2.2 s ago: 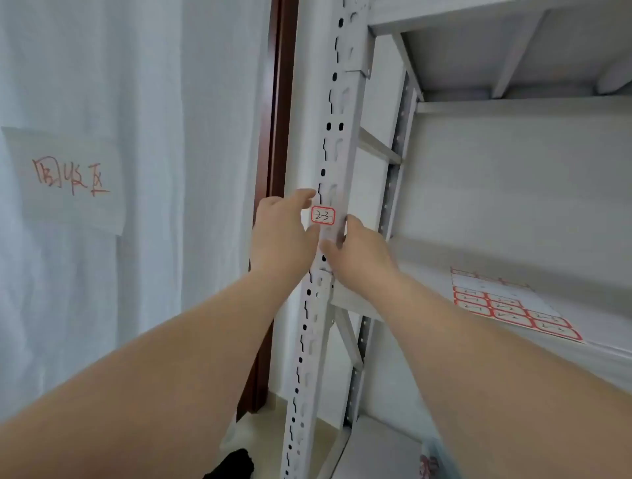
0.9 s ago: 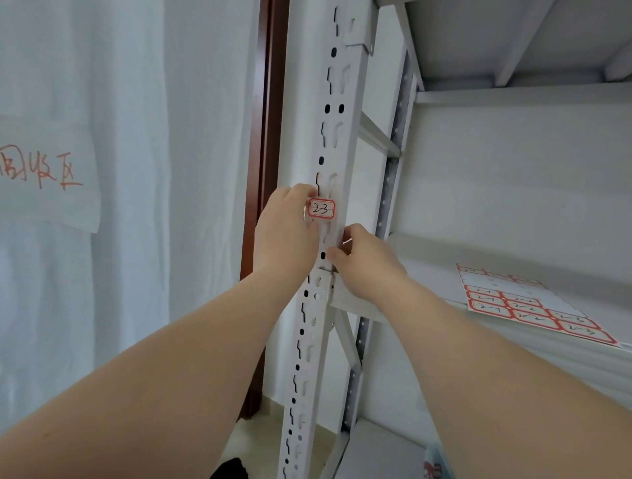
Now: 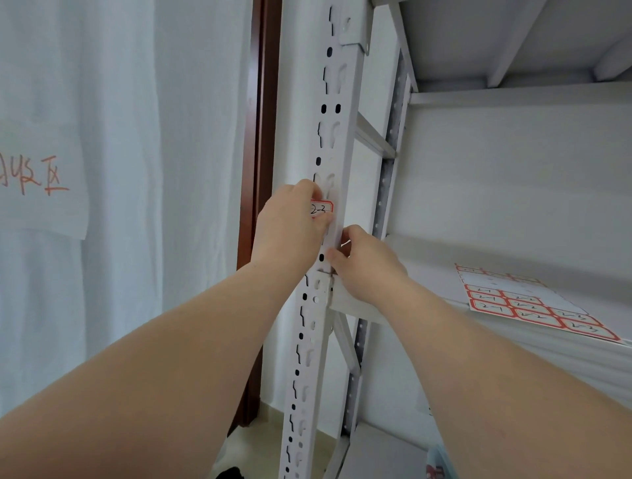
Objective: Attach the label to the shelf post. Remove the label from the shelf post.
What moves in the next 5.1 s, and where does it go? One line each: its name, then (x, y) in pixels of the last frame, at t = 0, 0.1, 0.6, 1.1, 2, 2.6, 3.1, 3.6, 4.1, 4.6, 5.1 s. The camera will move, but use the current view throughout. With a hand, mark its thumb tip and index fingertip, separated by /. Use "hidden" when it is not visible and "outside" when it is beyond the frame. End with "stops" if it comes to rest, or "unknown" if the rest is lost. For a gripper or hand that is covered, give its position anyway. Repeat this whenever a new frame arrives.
left hand: (325, 207)/(320, 195) (324, 205)/(319, 194) (324, 202)/(320, 202) (326, 197)/(321, 199) (316, 206)/(320, 196) (315, 198)/(312, 219) (320, 198)/(319, 220) (302, 207)/(303, 222) (297, 210)/(300, 219) (275, 217)/(285, 224) (327, 216)/(335, 226)
right hand: (329, 245)/(335, 244) (329, 245)/(335, 244) (330, 244)/(336, 247) (328, 243)/(335, 245) (332, 243)/(334, 245) (332, 244)/(334, 245) (331, 244)/(334, 243) (331, 244)/(334, 243) (331, 245)/(335, 242) (333, 244)/(338, 234) (334, 214)/(330, 229)

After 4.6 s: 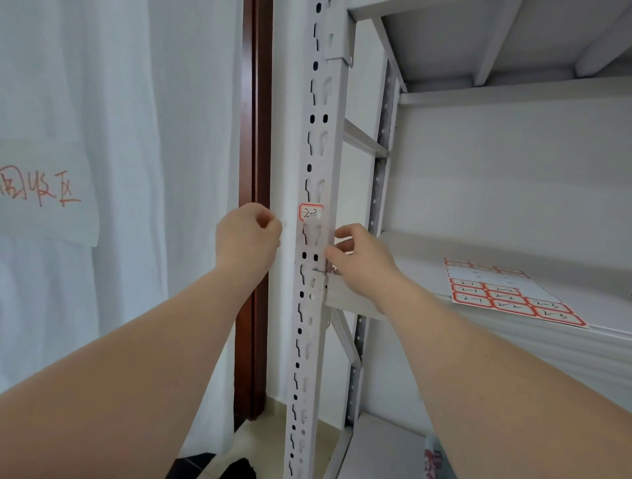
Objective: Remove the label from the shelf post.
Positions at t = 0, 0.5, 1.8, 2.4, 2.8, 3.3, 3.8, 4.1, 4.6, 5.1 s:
left hand: (270, 222)/(280, 228) (317, 221)/(326, 228) (310, 200)/(312, 210) (313, 196)/(312, 217) (311, 204)/(305, 222) (309, 202)/(304, 223) (311, 214)/(311, 221) (312, 211)/(311, 214) (295, 199)/(289, 191) (301, 199)/(307, 204)
right hand: (325, 244)/(331, 235) (323, 218)/(321, 232) (336, 239)/(330, 253) (336, 241)/(331, 257) (333, 241)/(327, 256) (335, 241)/(322, 250) (338, 246)/(330, 256) (338, 245)/(329, 256) (317, 209)/(320, 209) (322, 200)/(320, 202)

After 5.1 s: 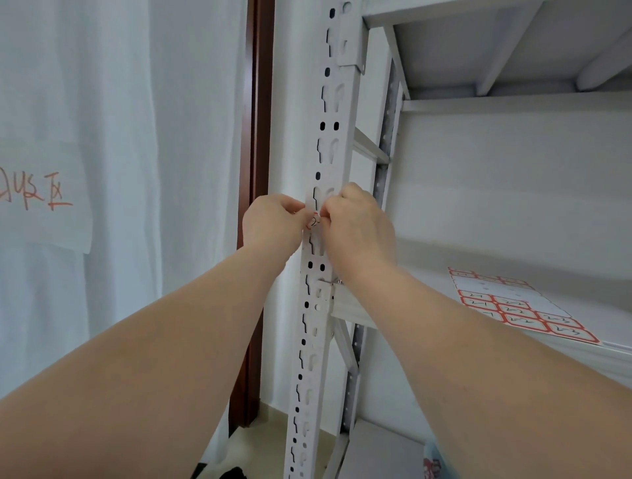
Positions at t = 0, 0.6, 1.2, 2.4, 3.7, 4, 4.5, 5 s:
small red-bordered label marked 2-3: (312, 220) (314, 221) hidden (373, 225) (453, 220) (472, 233) (486, 247) (321, 222)
left hand: (309, 208)/(316, 213) (305, 208)/(313, 212) (331, 232)/(337, 227) (365, 221)/(365, 209) (450, 219)/(458, 192) (463, 225)/(482, 212) (488, 245)/(492, 223) (301, 223)/(299, 204)
right hand: (331, 209)/(328, 211) (328, 226)/(324, 240) (336, 233)/(335, 233) (380, 231)/(370, 215) (451, 243)/(451, 204) (465, 246)/(478, 241) (477, 261)/(489, 246) (411, 252)/(400, 242)

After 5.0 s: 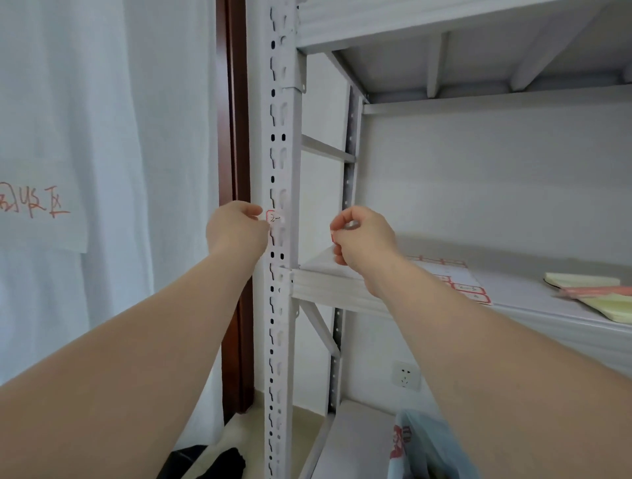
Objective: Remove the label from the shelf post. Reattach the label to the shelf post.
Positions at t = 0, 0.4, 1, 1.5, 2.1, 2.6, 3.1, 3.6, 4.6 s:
left hand: (257, 219)/(257, 203) (273, 208)/(262, 204) (275, 220)/(276, 216) (274, 216)/(275, 223) (273, 223)/(279, 229) (276, 215)/(272, 216) (271, 219)/(266, 218) stops
right hand: (345, 238)/(332, 231) (334, 236)/(315, 231) (303, 213)/(291, 212) (284, 212)/(279, 209) (288, 213)/(282, 209) (282, 213)/(280, 213) (275, 204)/(273, 206) (279, 203)/(265, 210) (271, 198)/(266, 202)

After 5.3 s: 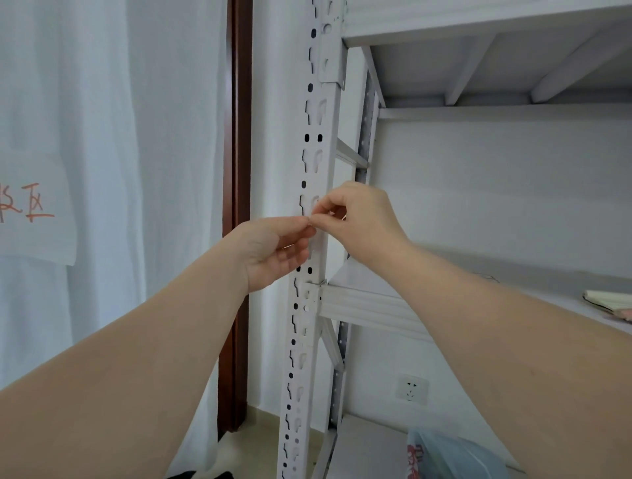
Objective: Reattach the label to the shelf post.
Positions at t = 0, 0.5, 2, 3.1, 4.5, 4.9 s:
small red-bordered label marked 2-3: (310, 220) (333, 232) (308, 230) (304, 228) (310, 229) (310, 229)
left hand: (310, 222)/(314, 224) (327, 234)/(325, 226) (289, 223)/(295, 217) (291, 222)/(295, 208) (307, 218)/(300, 226) (299, 224)/(298, 226)
right hand: (311, 215)/(310, 218) (352, 236)/(334, 228) (330, 231)/(336, 236) (311, 237)/(308, 238) (317, 239)/(310, 244) (320, 243)/(312, 245)

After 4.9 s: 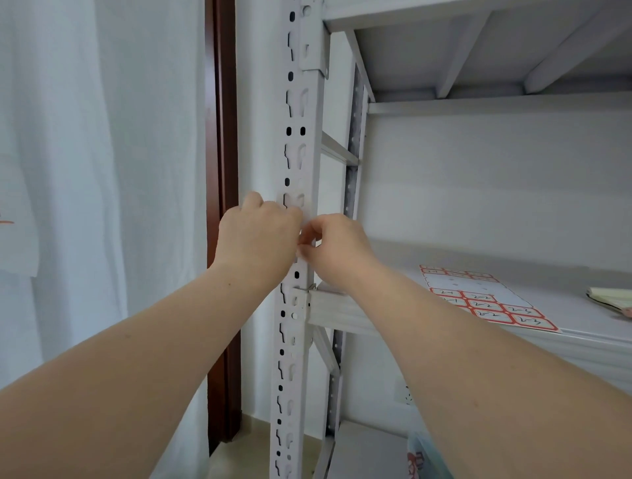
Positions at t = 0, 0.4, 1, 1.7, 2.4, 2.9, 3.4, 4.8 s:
left hand: (282, 225)/(282, 227) (280, 223)/(289, 227) (290, 214)/(285, 218) (293, 213)/(286, 221) (296, 218)/(286, 228) (289, 218)/(286, 225) stops

